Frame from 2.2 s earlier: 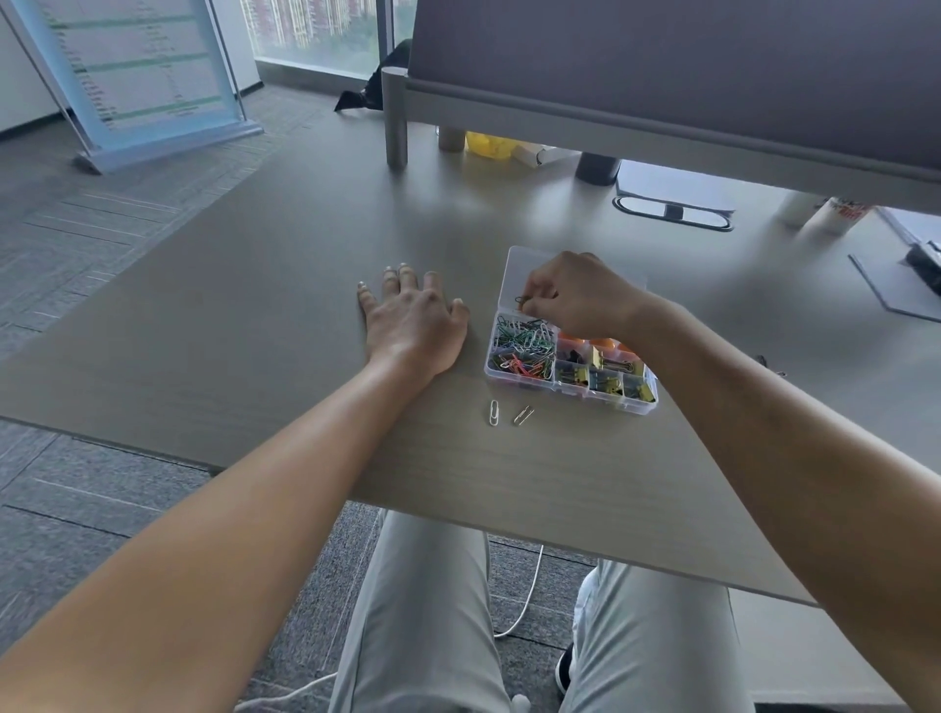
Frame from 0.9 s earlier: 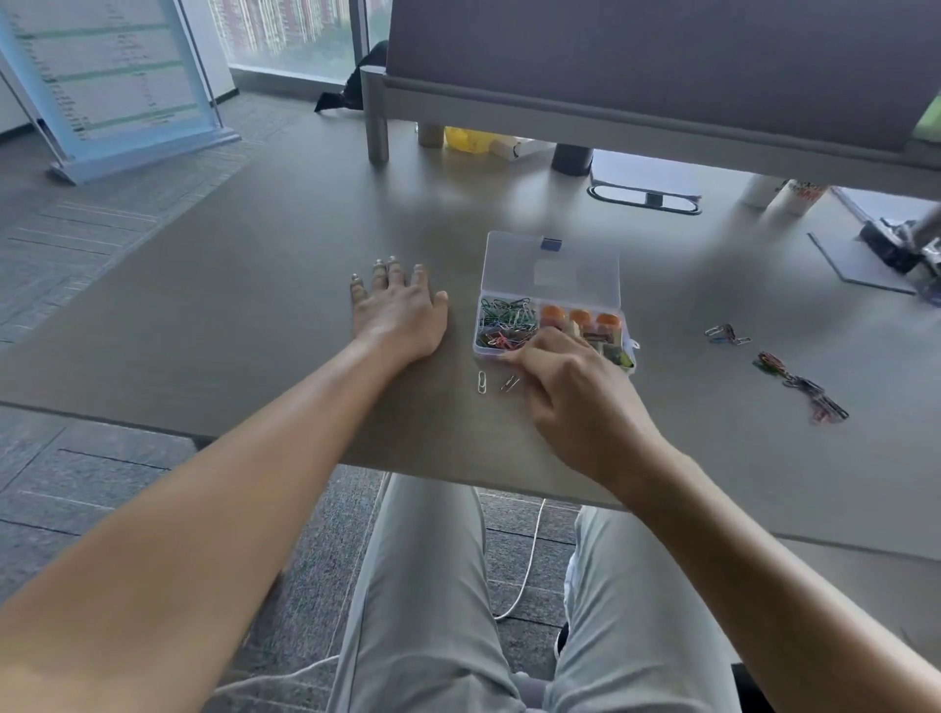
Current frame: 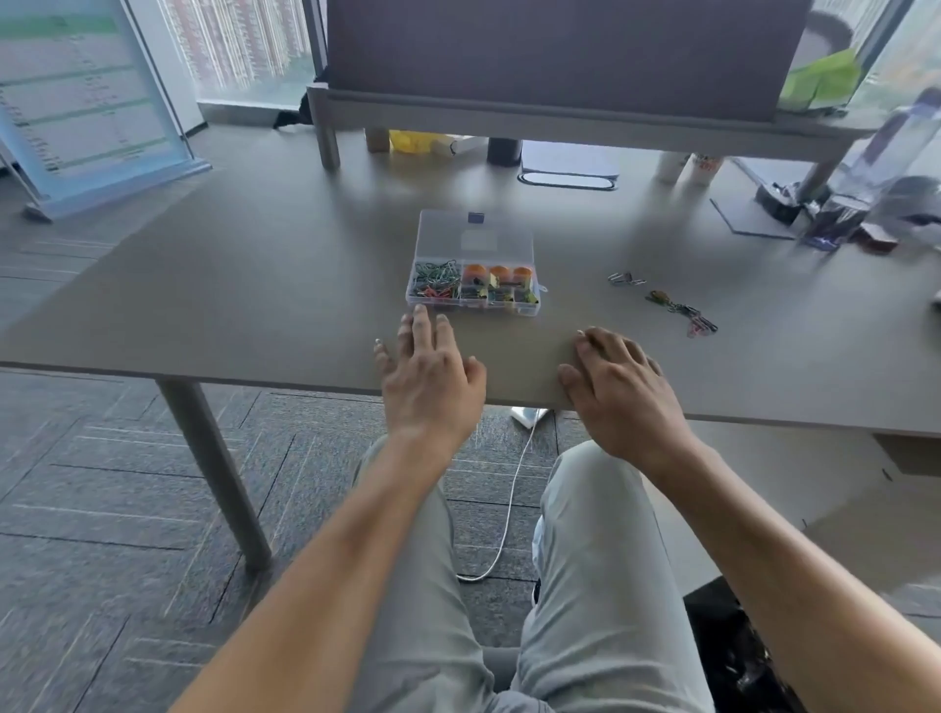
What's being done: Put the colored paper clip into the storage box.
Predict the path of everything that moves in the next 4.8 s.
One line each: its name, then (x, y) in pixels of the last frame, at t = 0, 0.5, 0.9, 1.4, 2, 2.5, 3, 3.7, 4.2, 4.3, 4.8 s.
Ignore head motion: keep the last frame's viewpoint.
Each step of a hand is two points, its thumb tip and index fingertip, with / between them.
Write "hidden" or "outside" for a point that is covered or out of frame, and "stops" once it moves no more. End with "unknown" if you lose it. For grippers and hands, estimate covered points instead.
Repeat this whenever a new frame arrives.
bunch of mixed-color paper clips: (666, 301) (666, 301) (666, 301) (664, 309) (662, 318) (659, 314) (655, 311) (587, 295) (586, 313) stops
left hand: (470, 357)/(437, 324) (567, 364)/(541, 324) (640, 311)/(638, 289) (577, 262)/(580, 252) (707, 313)/(642, 309) (687, 291)/(666, 289) (670, 266)/(651, 286) (605, 242)/(598, 256) (608, 256)/(596, 273) stops
right hand: (567, 364)/(581, 337) (629, 359)/(646, 338) (680, 328)/(714, 293) (627, 291)/(608, 271) (775, 323)/(740, 308) (769, 321)/(741, 313) (747, 319)/(728, 315) (639, 309)/(637, 293) (645, 325)/(691, 326) (638, 318)/(685, 319) (686, 308)/(677, 307)

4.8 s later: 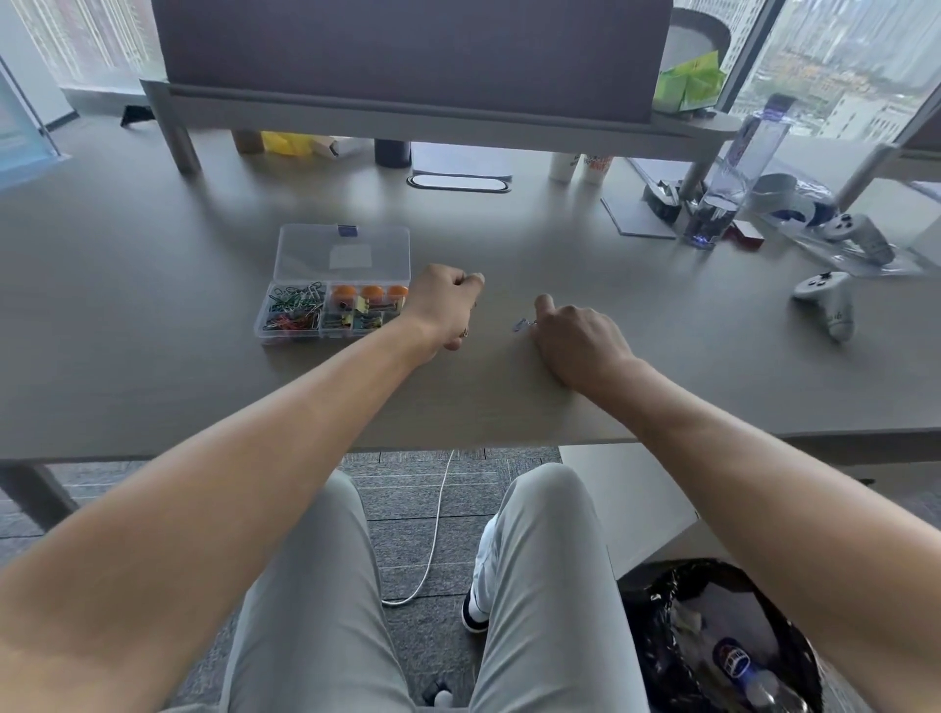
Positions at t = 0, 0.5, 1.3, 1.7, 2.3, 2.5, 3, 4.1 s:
bunch of mixed-color paper clips: (460, 337) (420, 327) hidden hidden hidden hidden hidden hidden
bunch of green and colored paper clips: (528, 321) (519, 301) (365, 289) (369, 290) (361, 291) (359, 290) (334, 260) hidden
left hand: (473, 275)/(455, 296) (433, 260)/(418, 288) (275, 227)/(254, 264) (316, 241)/(297, 259) (318, 260)/(300, 277) (319, 259)/(299, 275) (243, 234)/(234, 251) (234, 278)/(219, 262)
right hand: (563, 323)/(554, 323) (521, 295)/(528, 312) (364, 284)/(366, 304) (370, 292)/(368, 309) (364, 288)/(363, 306) (362, 286)/(363, 305) (340, 254)/(342, 270) (327, 249)/(313, 260)

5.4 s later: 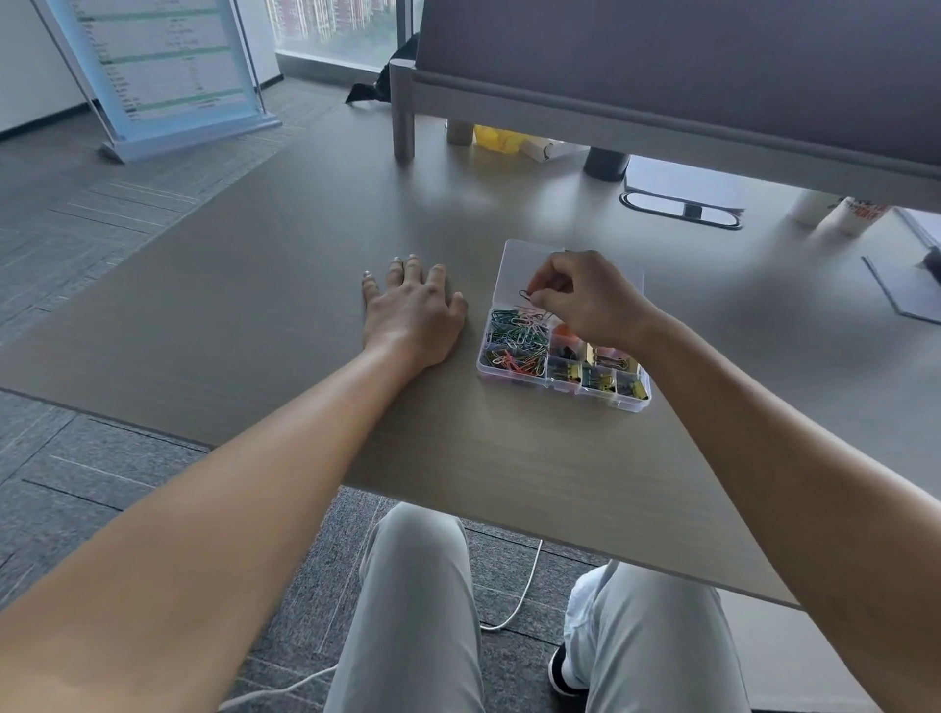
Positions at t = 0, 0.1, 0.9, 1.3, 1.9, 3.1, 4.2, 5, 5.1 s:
left hand: (455, 293)/(436, 271) (454, 292)/(435, 271) (454, 293)/(436, 273) (454, 293)/(435, 278) (454, 294)/(436, 279) (786, 452)/(753, 420) (796, 437)/(801, 433) (786, 429)/(798, 415) (787, 424)/(799, 409)
right hand: (537, 295)/(532, 296) (536, 298)/(530, 298) (527, 296)/(529, 298) (581, 291)/(564, 294) (529, 316)/(508, 316) (904, 538)/(898, 504) (842, 476)/(842, 456) (836, 465)/(847, 464) (844, 467)/(853, 460)

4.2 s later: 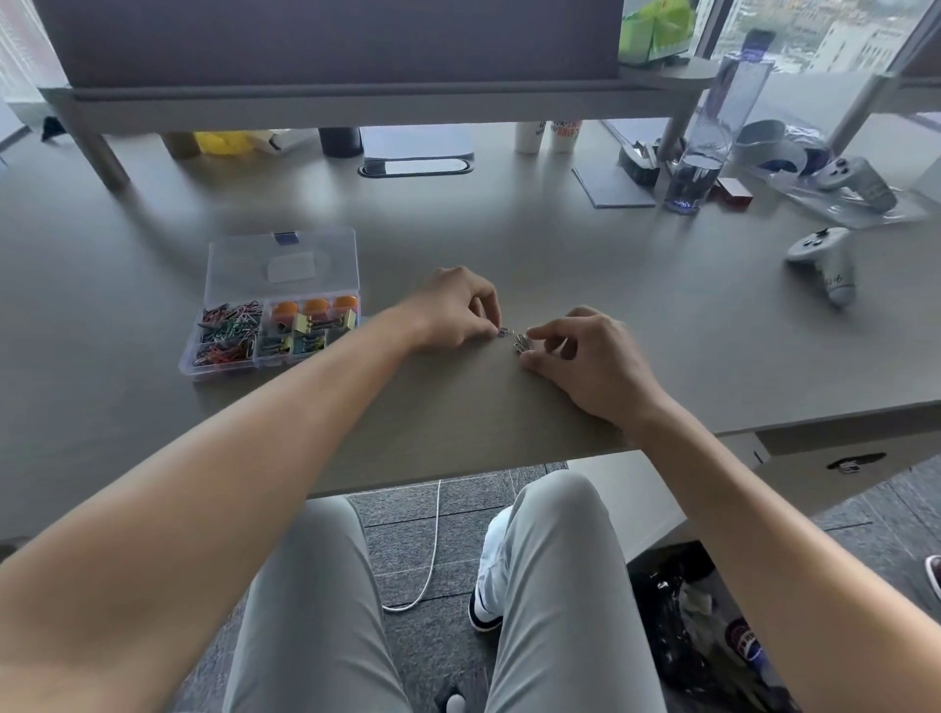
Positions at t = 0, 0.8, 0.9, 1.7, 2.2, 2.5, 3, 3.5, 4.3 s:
left hand: (492, 334)/(494, 329) (481, 330)/(489, 315) (481, 326)/(492, 310) (500, 339)/(493, 340) (504, 354)/(508, 351) (510, 355)/(495, 358) (463, 306)/(467, 303) (492, 334)/(497, 317) (498, 332)/(497, 328)
right hand: (522, 352)/(526, 336) (525, 345)/(532, 341) (529, 344)/(533, 337) (556, 309)/(555, 316) (599, 315)/(585, 306) (594, 310)/(606, 323) (537, 355)/(541, 354) (527, 362)/(545, 364) (533, 366)/(555, 377)

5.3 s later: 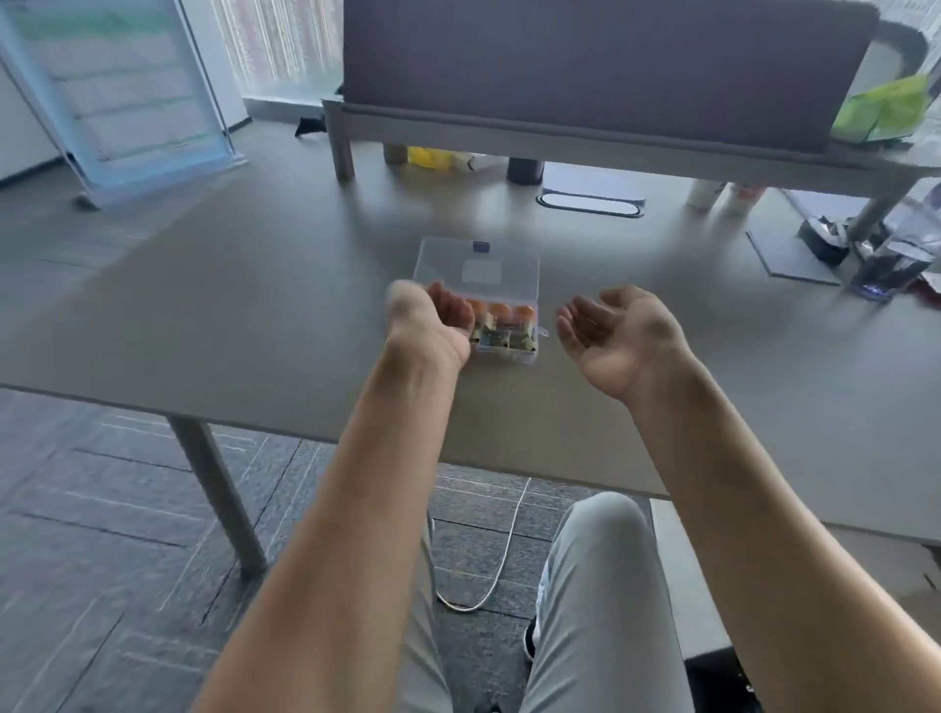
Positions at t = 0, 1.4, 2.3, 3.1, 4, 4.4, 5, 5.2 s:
bunch of silver paper clips: hidden (497, 279) (446, 272) hidden hidden hidden hidden hidden
left hand: (428, 298)/(441, 285) (399, 219)/(439, 241) (379, 281)/(363, 262) (393, 291)/(404, 277) (426, 298)/(435, 297) (452, 298)/(461, 295) (455, 298)/(465, 295) (461, 297)/(472, 295)
right hand: (596, 297)/(570, 298) (502, 247)/(490, 239) (456, 221)/(423, 246) (461, 303)/(444, 294) (460, 328)/(461, 327) (516, 319)/(506, 314) (504, 323)/(493, 311) (523, 316)/(508, 300)

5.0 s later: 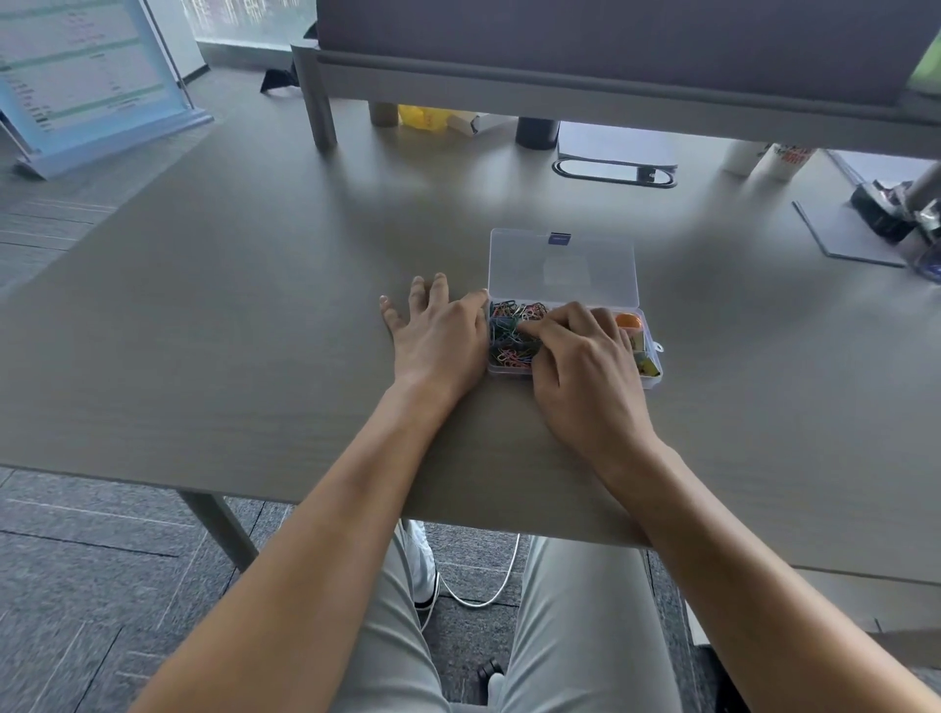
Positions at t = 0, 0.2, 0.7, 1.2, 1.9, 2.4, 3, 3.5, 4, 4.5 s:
clear plastic storage box: (568, 319) (568, 319) (568, 319) (617, 317) (656, 336) (656, 344) (661, 343) (662, 349) (654, 349) (641, 361)
left hand: (476, 305)/(485, 297) (483, 305)/(493, 297) (494, 302)/(505, 292) (527, 249)/(497, 239) (532, 250)/(559, 273) (579, 373)/(572, 351) (573, 347)/(566, 327) (566, 312)/(563, 310) (571, 359)/(555, 334) (600, 375)/(575, 326)
right hand: (545, 344)/(525, 323) (569, 336)/(544, 311) (589, 348)/(566, 319) (674, 286)/(678, 263) (724, 300)/(689, 302) (724, 295)/(684, 301) (725, 298)/(685, 306) (707, 344)/(675, 325) (676, 368)/(673, 336) (621, 382)/(639, 351)

